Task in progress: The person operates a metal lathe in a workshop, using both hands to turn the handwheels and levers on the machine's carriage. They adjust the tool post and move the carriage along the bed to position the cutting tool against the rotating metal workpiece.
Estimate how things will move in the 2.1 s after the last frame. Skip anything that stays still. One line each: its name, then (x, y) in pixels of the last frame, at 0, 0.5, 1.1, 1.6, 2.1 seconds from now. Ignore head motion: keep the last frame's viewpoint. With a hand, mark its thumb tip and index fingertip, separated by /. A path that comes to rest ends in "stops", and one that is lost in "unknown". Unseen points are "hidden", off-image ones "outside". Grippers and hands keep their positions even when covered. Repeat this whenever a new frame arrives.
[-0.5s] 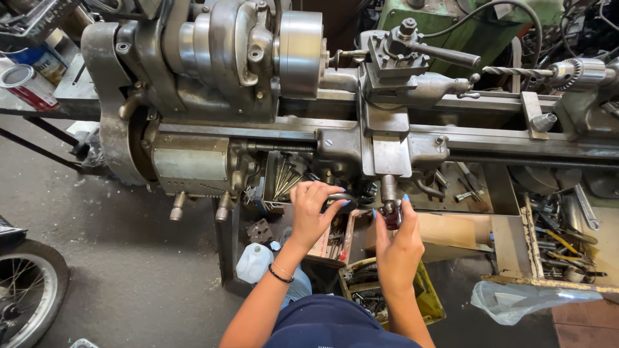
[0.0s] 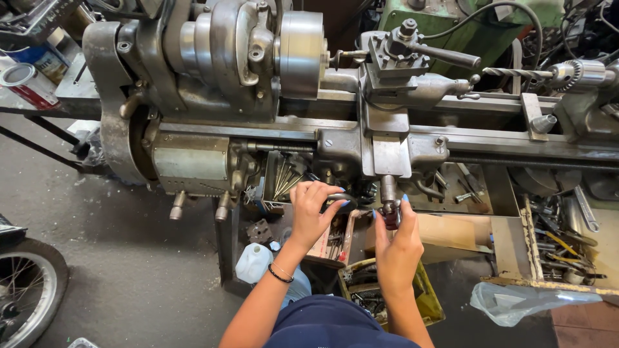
right hand: (377, 216)/(404, 202) (378, 216)/(404, 202) (377, 216)/(405, 203) (389, 214)/(404, 197) (384, 220)/(390, 217)

